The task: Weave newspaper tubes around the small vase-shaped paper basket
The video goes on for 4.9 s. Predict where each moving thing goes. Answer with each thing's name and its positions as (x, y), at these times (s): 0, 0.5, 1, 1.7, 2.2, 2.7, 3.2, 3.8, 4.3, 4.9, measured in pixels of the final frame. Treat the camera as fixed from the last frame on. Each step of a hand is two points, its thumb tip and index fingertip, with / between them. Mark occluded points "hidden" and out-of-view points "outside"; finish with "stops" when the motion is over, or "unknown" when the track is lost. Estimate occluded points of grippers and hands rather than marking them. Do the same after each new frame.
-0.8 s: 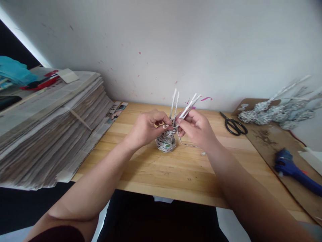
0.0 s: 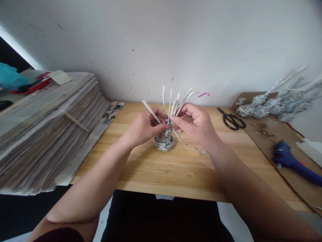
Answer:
left hand: (170, 127)/(167, 120) (172, 126)/(167, 127) (171, 125)/(165, 127) (164, 124)/(161, 124) (168, 129)/(166, 126) (171, 128)/(167, 126) (171, 124)/(164, 122) (168, 123)/(165, 123) (167, 123)/(164, 123) (172, 124)/(168, 123)
right hand: (169, 118)/(178, 118) (169, 118)/(179, 119) (175, 115)/(177, 118) (169, 120)/(167, 119) (171, 122)/(169, 122) (172, 121)/(175, 118) (169, 120)/(173, 119) (172, 126)/(170, 126) (171, 123)/(167, 125) (170, 121)/(175, 121)

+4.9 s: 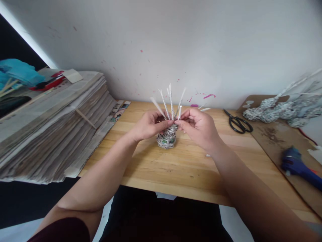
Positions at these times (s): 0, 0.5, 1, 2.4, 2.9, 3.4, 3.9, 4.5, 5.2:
small vase-shaped woven newspaper basket: (168, 135) (175, 134) (173, 137) (174, 136) (173, 136) (173, 136) (173, 136) (173, 138) (174, 140)
left hand: (177, 124)/(173, 123) (177, 120)/(177, 110) (175, 123)/(176, 124) (173, 122)/(173, 123) (174, 121)/(173, 120) (176, 121)/(173, 120) (177, 123)/(173, 123) (178, 126)/(183, 119) (177, 128)/(173, 118)
right hand: (175, 122)/(180, 121) (175, 123)/(177, 122) (171, 121)/(177, 120) (184, 122)/(177, 125) (179, 122)/(178, 123) (179, 123)/(177, 123) (179, 127)/(174, 123) (179, 121)/(179, 123) (177, 121)/(179, 123)

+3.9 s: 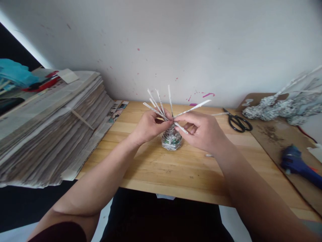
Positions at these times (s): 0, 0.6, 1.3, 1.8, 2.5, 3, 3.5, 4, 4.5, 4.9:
left hand: (176, 124)/(172, 123) (177, 127)/(182, 119) (175, 128)/(171, 119) (175, 124)/(173, 122) (179, 126)/(174, 121) (174, 127)/(172, 128) (169, 128)/(166, 126) (179, 122)/(175, 120) stops
right hand: (178, 127)/(173, 123) (178, 121)/(178, 123) (176, 121)/(178, 123) (177, 119)/(180, 122) (176, 118)/(178, 121) (210, 96)/(207, 100) (212, 104)/(214, 105) (180, 126)/(185, 120) (176, 124)/(179, 122) (178, 127)/(180, 124)

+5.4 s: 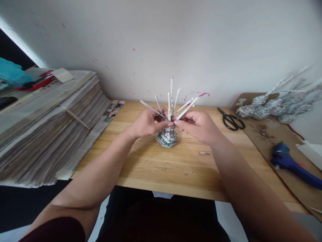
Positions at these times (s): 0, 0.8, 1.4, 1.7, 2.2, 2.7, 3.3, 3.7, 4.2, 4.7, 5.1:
small vase-shaped woven newspaper basket: (168, 135) (173, 137) (174, 137) (173, 137) (173, 137) (168, 139) (167, 133) (166, 133) (166, 131) (166, 134) (165, 136)
left hand: (173, 125)/(169, 122) (179, 129)/(173, 128) (179, 129)/(177, 126) (178, 125)/(176, 125) (177, 122)/(174, 123) (176, 116)/(172, 124) (168, 114)/(164, 117) (168, 113)/(164, 116) (167, 113)/(162, 115) (171, 118)/(166, 119) (175, 119)/(168, 121)
right hand: (173, 123)/(172, 122) (171, 122)/(168, 122) (177, 123)/(175, 123) (177, 119)/(182, 122) (180, 122)/(184, 124) (173, 126)/(177, 125) (169, 119)/(173, 119) (171, 125)/(169, 110) (215, 94)/(222, 81) (174, 118)/(173, 118) (176, 118)/(173, 123)

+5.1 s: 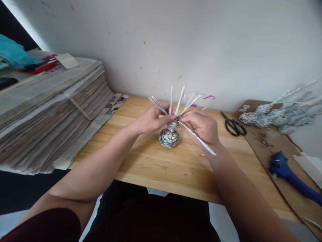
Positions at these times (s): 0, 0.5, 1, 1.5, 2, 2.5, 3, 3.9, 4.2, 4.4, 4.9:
left hand: (182, 119)/(174, 120) (181, 120)/(175, 119) (181, 121)/(176, 116) (179, 111)/(174, 105) (174, 116)/(178, 108) (176, 122)/(178, 119) (176, 121)/(177, 117) (175, 132)/(178, 118) (175, 129)/(173, 120) (176, 124)/(173, 120) (178, 119)/(173, 119)
right hand: (181, 118)/(178, 123) (181, 122)/(177, 123) (178, 122)/(178, 124) (178, 122)/(177, 124) (176, 122)/(176, 125) (176, 122)/(178, 124) (177, 122)/(180, 124) (179, 120)/(182, 122) (180, 118)/(182, 120) (178, 118)/(182, 121) (177, 120)/(181, 123)

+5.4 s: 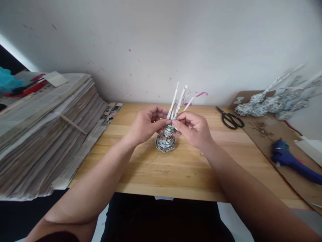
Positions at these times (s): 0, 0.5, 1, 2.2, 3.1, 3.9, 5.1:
left hand: (177, 123)/(169, 116) (174, 128)/(170, 122) (168, 125)/(166, 125) (174, 129)/(170, 129) (174, 129)/(169, 129) (171, 122)/(168, 126) (172, 125)/(166, 124)
right hand: (170, 123)/(175, 125) (170, 123)/(174, 126) (174, 121)/(175, 124) (171, 123)/(172, 128) (175, 124)/(175, 125) (172, 125)/(174, 121) (168, 125)/(169, 121)

